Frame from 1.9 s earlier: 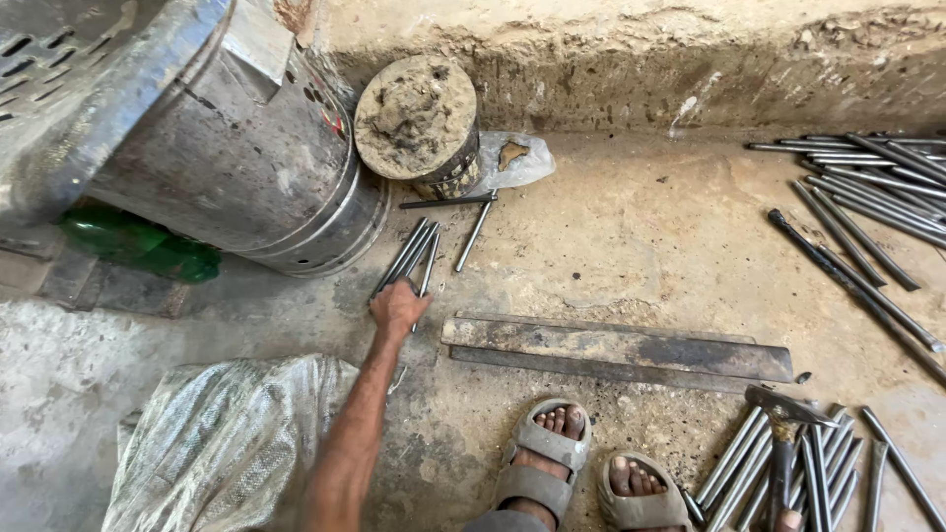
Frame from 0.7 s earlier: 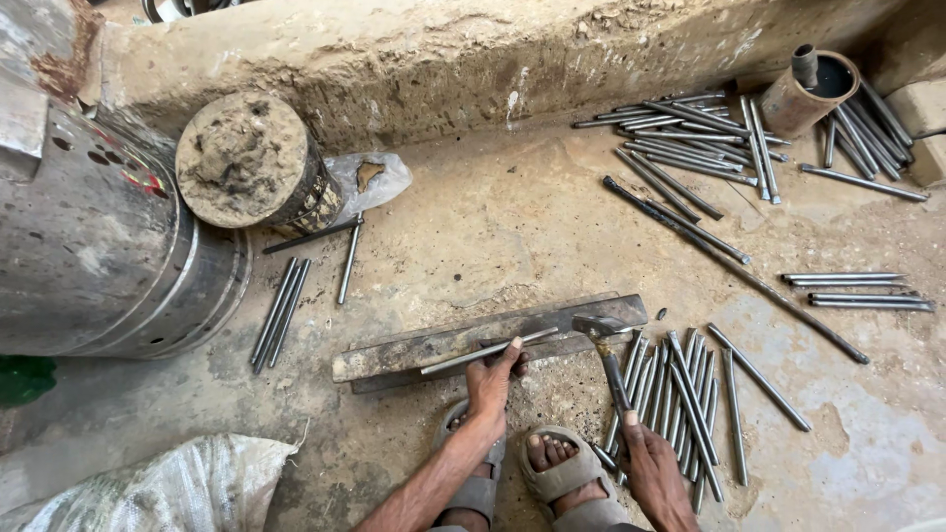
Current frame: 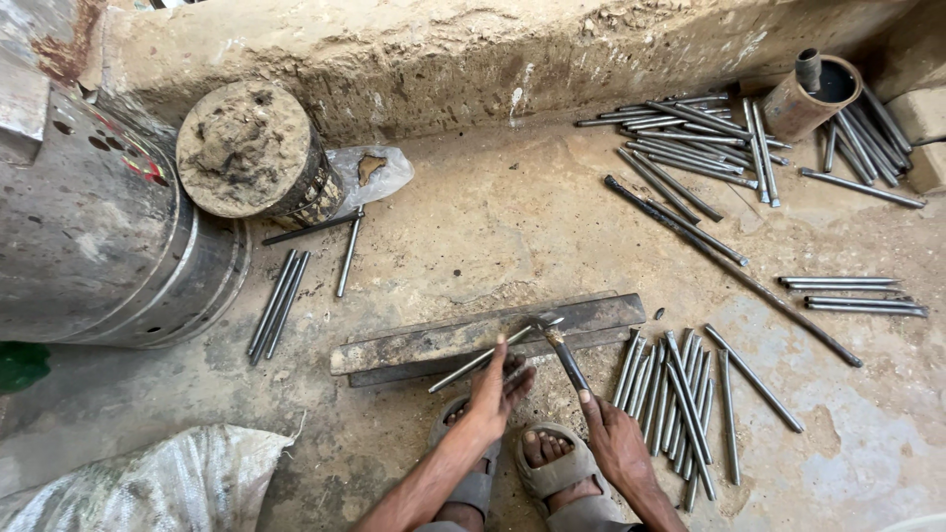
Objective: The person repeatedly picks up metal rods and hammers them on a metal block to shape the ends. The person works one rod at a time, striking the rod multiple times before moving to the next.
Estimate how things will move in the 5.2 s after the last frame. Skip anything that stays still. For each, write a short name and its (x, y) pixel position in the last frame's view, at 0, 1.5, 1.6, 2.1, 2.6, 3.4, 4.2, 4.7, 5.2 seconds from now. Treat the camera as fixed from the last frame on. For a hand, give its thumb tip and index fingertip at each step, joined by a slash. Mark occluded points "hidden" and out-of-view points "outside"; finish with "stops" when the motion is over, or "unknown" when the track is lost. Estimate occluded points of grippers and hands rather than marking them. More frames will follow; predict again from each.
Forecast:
short steel rod: (480, 359) (511, 359) (516, 356) (517, 354) (516, 353) (518, 356) (502, 351) (511, 353) (508, 358)
hammer: (568, 359) (595, 357) (616, 348) (621, 344) (625, 346) (615, 340) (588, 353) (595, 350) (675, 346)
left hand: (502, 348)/(518, 366) (491, 380)/(483, 369) (493, 380)/(484, 369) (494, 382)/(487, 372) (496, 384)/(487, 381) (496, 384)/(487, 366) (484, 375)/(480, 362) (481, 378)/(475, 366) (483, 381)/(475, 370)
right hand: (590, 401)/(594, 407) (624, 405)/(620, 420) (649, 404)/(639, 426) (651, 396)/(637, 424) (647, 399)/(641, 434) (637, 394)/(627, 425) (613, 393)/(610, 424) (622, 400)/(610, 427) (667, 413)/(645, 437)

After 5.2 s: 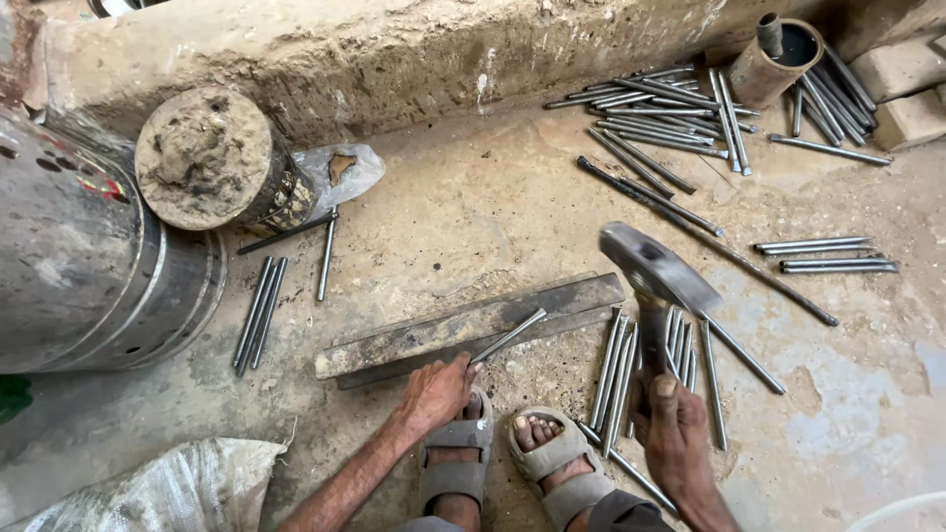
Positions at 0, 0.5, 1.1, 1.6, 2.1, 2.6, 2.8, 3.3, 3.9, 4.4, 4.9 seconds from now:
short steel rod: (495, 346) (493, 345) (490, 336) (488, 333) (487, 333) (486, 336) (486, 336) (487, 347) (463, 394) (480, 367) (488, 335)
hammer: (655, 321) (635, 311) (605, 322) (616, 325) (593, 320) (604, 313) (569, 338) (599, 345) (590, 348) stops
left hand: (472, 371)/(463, 361) (472, 368)/(461, 364) (463, 359)/(452, 352) (461, 354)/(449, 349) (455, 355)/(448, 347) (454, 350)/(446, 348) (458, 353)/(447, 348) (465, 374)/(453, 357) (464, 397)/(453, 398) (468, 383)/(459, 384) (462, 361)/(452, 345)
right hand: (651, 387)/(632, 412) (651, 375)/(636, 408) (634, 385)/(617, 413) (636, 390)/(623, 416) (621, 380)/(613, 411) (618, 367)/(613, 398) (595, 372)/(595, 404) (621, 394)/(614, 412) (612, 394)/(604, 421) stops

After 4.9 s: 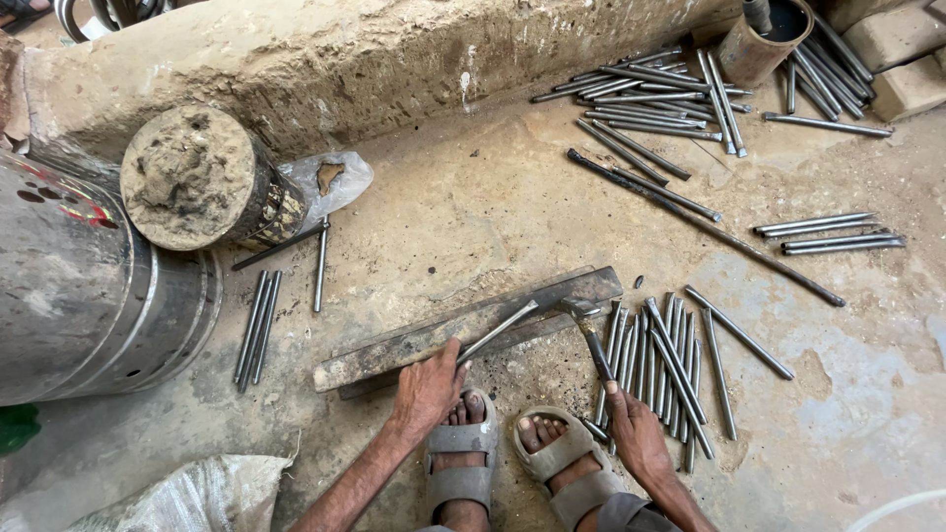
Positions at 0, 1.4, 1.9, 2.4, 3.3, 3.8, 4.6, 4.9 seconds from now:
short steel rod: (488, 335) (491, 333) (495, 337) (491, 339) (489, 353) (488, 378) (487, 342) (486, 340)
hammer: (594, 344) (616, 332) (581, 331) (576, 338) (579, 341) (574, 340) (575, 339) (566, 334)
left hand: (464, 363)/(453, 347) (447, 358)/(454, 342) (453, 361)/(455, 349) (458, 368)/(461, 353) (464, 370)/(458, 368) (480, 391)/(470, 379) (454, 368)/(453, 356) (449, 365)/(450, 353)
right hand: (617, 389)/(610, 420) (612, 375)/(642, 382) (605, 372)/(596, 378) (611, 372)/(608, 383) (606, 381)/(604, 405) (602, 380)/(602, 390) (606, 383)/(604, 399) (592, 371)/(594, 389)

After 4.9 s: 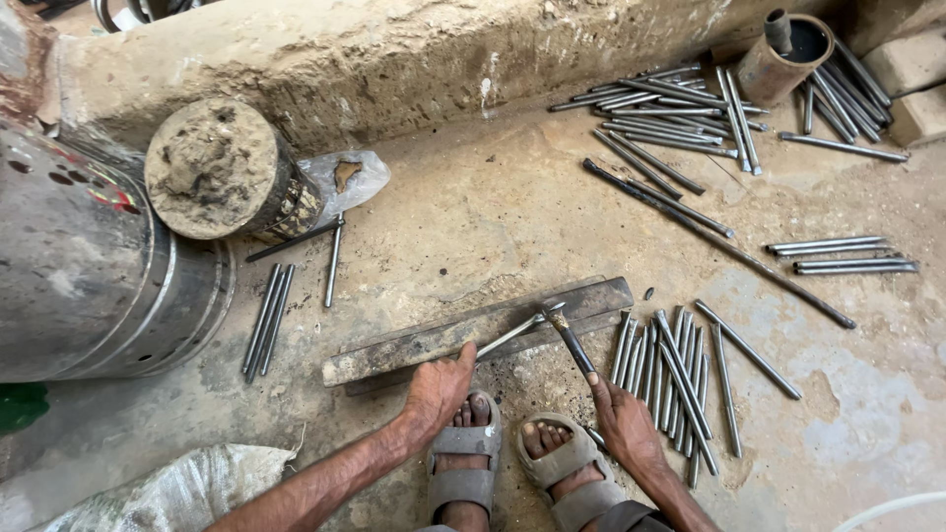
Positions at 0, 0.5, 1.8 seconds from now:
hammer: (573, 343) (628, 314) (586, 345)
left hand: (455, 368)/(457, 356) (458, 367)/(460, 360) (494, 378)/(483, 362)
right hand: (598, 381)/(599, 400) (646, 381)/(634, 411) (616, 388)/(607, 425)

